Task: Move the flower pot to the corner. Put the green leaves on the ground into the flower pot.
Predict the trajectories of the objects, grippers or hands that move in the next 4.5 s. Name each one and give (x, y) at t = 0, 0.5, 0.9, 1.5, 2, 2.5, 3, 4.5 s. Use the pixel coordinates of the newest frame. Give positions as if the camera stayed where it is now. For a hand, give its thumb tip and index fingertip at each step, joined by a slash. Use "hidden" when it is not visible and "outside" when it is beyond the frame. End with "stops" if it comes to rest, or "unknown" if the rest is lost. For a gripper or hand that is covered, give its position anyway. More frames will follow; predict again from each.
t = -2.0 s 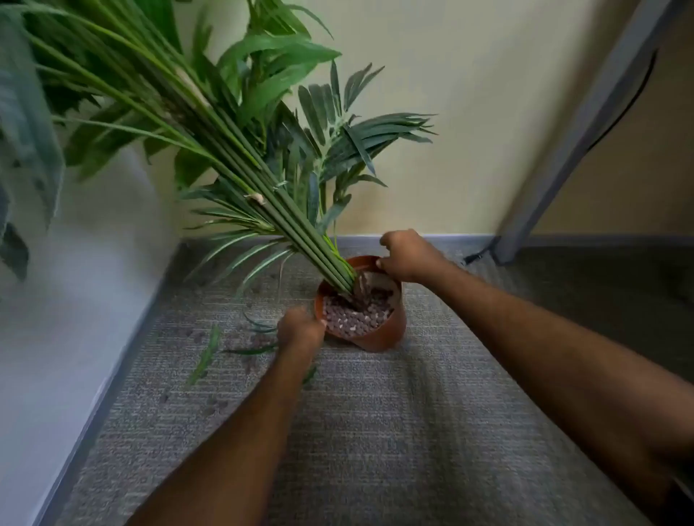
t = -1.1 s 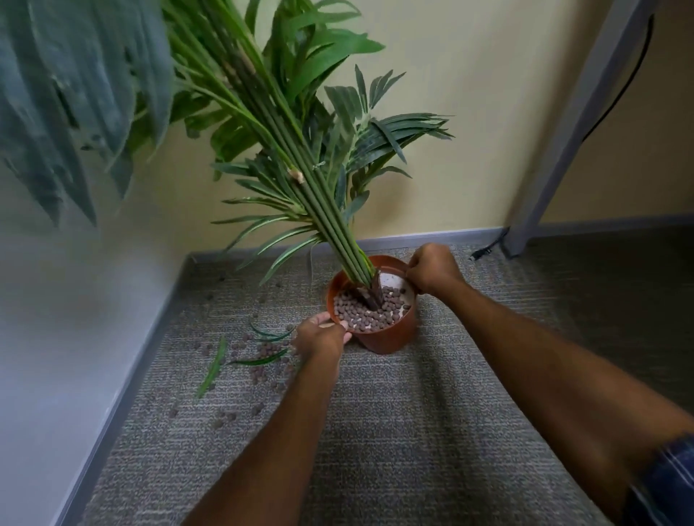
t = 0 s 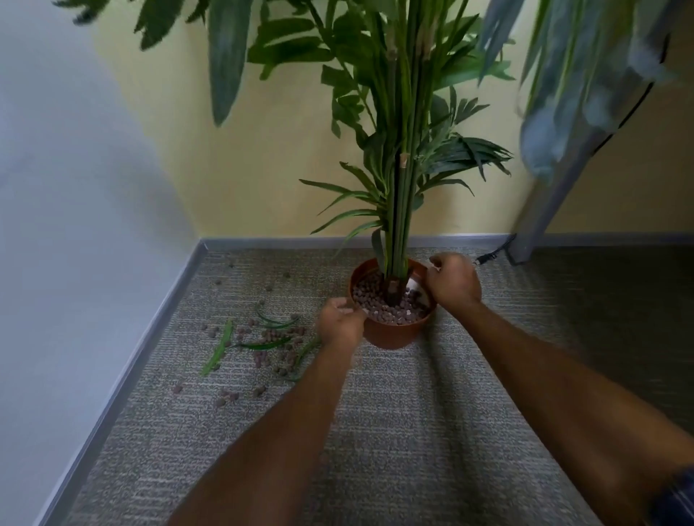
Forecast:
long light green leaf: (219, 348) (219, 348) (219, 348) (219, 348) (223, 334) (221, 352) (259, 335) (385, 311)
curved dark green leaf: (300, 360) (300, 360) (300, 360) (295, 364) (299, 360) (295, 359) (307, 335) (402, 304)
left hand: (366, 310)/(350, 304) (308, 334)/(294, 327) (212, 372)/(206, 366) (212, 359)/(212, 351) (214, 355)/(215, 348) (209, 371)/(210, 370) (248, 353)/(251, 357) (351, 296)/(354, 292)
right hand: (434, 268)/(433, 263) (360, 312)/(371, 316) (301, 351)/(304, 357) (313, 371)/(303, 364) (316, 355)/(304, 355) (318, 358)/(310, 362) (313, 347)/(312, 348) (425, 297)/(409, 292)

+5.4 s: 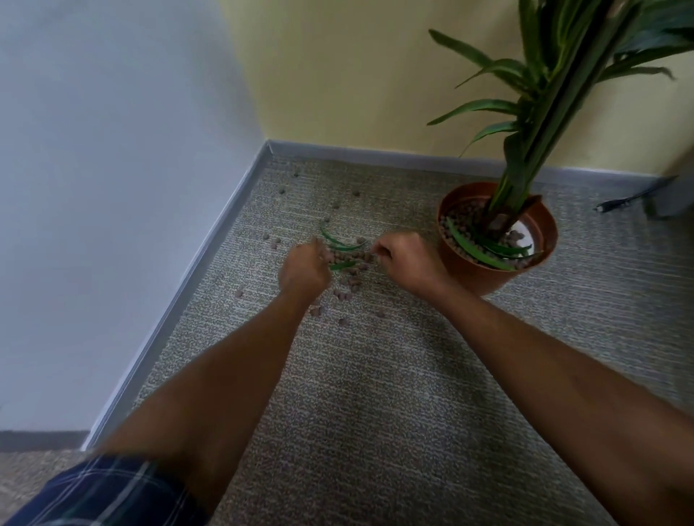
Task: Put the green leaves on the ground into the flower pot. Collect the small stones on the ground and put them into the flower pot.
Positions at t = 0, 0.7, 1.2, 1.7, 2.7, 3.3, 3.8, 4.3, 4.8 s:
narrow green leaf with stem: (342, 265) (338, 267) (341, 264) (379, 235) (479, 250) hidden hidden hidden hidden
thin forked blue-green leaf: (339, 243) (330, 239) (336, 240) (380, 219) (498, 249) hidden hidden hidden hidden
left hand: (318, 265)/(328, 260) (321, 266)/(326, 266) (318, 261)/(326, 263) (366, 231)/(370, 233) (456, 232)/(470, 223) (365, 193)/(369, 185) unknown
right hand: (388, 253)/(377, 256) (348, 244)/(345, 246) (361, 246)/(357, 249) (417, 236)/(414, 241) (538, 246)/(525, 229) (496, 234)/(491, 238) (376, 239)/(380, 246) (335, 233)/(348, 233) (316, 222)/(333, 200)

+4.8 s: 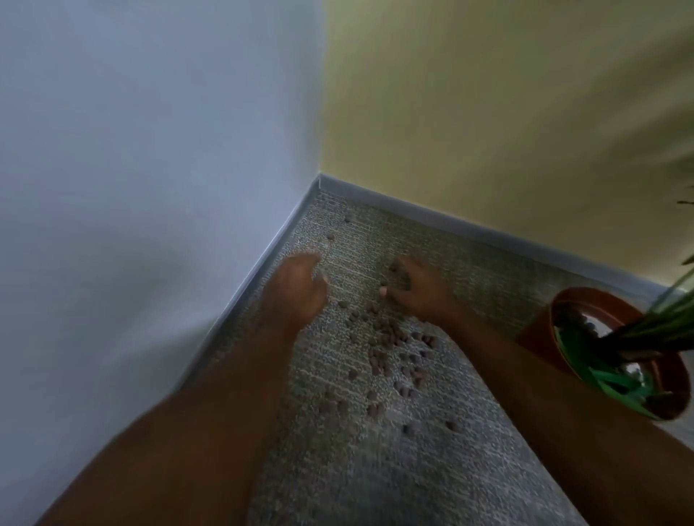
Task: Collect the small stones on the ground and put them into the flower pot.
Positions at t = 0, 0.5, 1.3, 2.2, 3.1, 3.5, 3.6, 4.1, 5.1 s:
small brown stones: (390, 352) (390, 352) (390, 352) (391, 351) (367, 358) (348, 369) (347, 370) (386, 388) (361, 378)
left hand: (323, 279)/(316, 258) (339, 291)/(314, 262) (341, 289)/(310, 256) (345, 293)/(317, 257) (366, 378)/(347, 317) (350, 392)/(317, 342) (357, 402)/(330, 352) (349, 404)/(306, 344) (391, 391)/(353, 332)
right hand: (380, 290)/(397, 264) (395, 286)/(384, 270) (343, 257)/(335, 252) (379, 287)/(377, 255) (377, 364)/(383, 307) (363, 399)/(364, 342) (363, 410)/(363, 353) (414, 442)/(444, 368) (352, 407)/(366, 338)

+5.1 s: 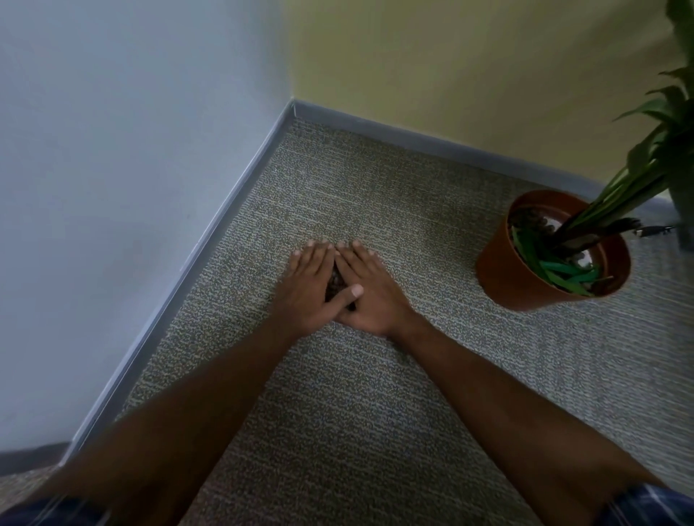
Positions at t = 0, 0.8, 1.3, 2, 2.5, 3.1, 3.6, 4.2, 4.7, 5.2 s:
small brown stones: (337, 285) (337, 308) (362, 308) (374, 312) (368, 315) (373, 314) (379, 321) (480, 287) (571, 267) (566, 263)
left hand: (358, 288)/(328, 245) (356, 320)/(329, 268) (355, 315)/(327, 261) (395, 316)/(373, 271) (352, 356)/(352, 305) (362, 323)/(365, 311) (376, 319)/(374, 314) (478, 274)/(481, 272) (559, 255)/(559, 253) (533, 207)/(532, 229)
right hand: (328, 307)/(340, 250) (338, 324)/(341, 275) (367, 338)/(396, 278) (351, 343)/(383, 277) (377, 359)/(384, 287) (376, 329)/(369, 316) (383, 331)/(382, 319) (491, 282)/(494, 275) (582, 266)/(576, 247) (592, 261)/(586, 251)

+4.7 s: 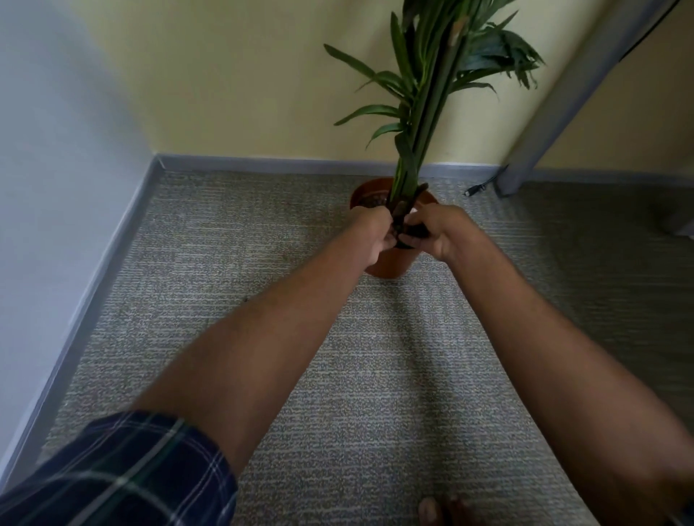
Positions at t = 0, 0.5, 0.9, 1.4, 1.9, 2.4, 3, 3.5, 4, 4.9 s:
small brown stones: (399, 229) (388, 226) (388, 226) (262, 312) (261, 313) (262, 315) (297, 263) (378, 217) (396, 227) (263, 316)
left hand: (386, 222)/(390, 221) (347, 192)/(360, 208) (271, 276)/(255, 262) (259, 344)/(245, 303) (255, 325)/(252, 313) (259, 322)/(258, 314) (294, 269)/(291, 257) (372, 225)/(372, 214) (378, 224)/(388, 216) (242, 278)/(250, 265)
right hand: (406, 226)/(399, 213) (402, 219)/(397, 213) (273, 316)/(288, 286) (265, 352)/(270, 293) (263, 332)/(262, 312) (273, 319)/(267, 311) (307, 268)/(303, 259) (386, 224)/(380, 213) (407, 224)/(394, 209) (279, 275)/(275, 267)

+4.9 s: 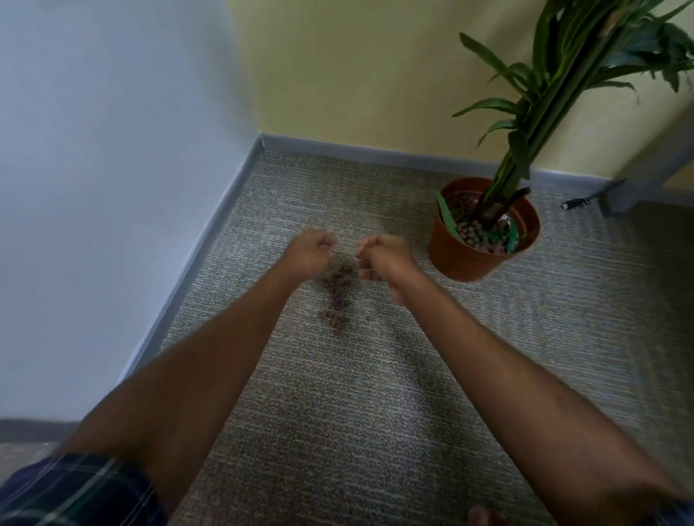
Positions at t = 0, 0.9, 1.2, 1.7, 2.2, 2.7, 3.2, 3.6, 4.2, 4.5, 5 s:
small brown stones: (338, 295) (335, 305) (339, 308) (340, 306) (333, 304) (335, 300) (342, 293) (395, 250) (496, 226) (492, 233) hidden
left hand: (324, 256)/(332, 246) (314, 306)/(322, 299) (322, 312)/(322, 296) (334, 322)/(326, 300) (326, 316)/(324, 311) (328, 313)/(326, 301) (342, 301)/(340, 290) (398, 257)/(393, 242) (484, 221)/(491, 216) (469, 208)/(476, 207) (397, 227)/(404, 221)
right hand: (359, 259)/(356, 251) (340, 305)/(337, 290) (357, 312)/(352, 295) (343, 335)/(347, 302) (332, 330)/(337, 305) (339, 318)/(335, 299) (348, 305)/(345, 288) (402, 262)/(401, 244) (509, 232)/(500, 217) (520, 232)/(505, 213) (457, 224)/(449, 218)

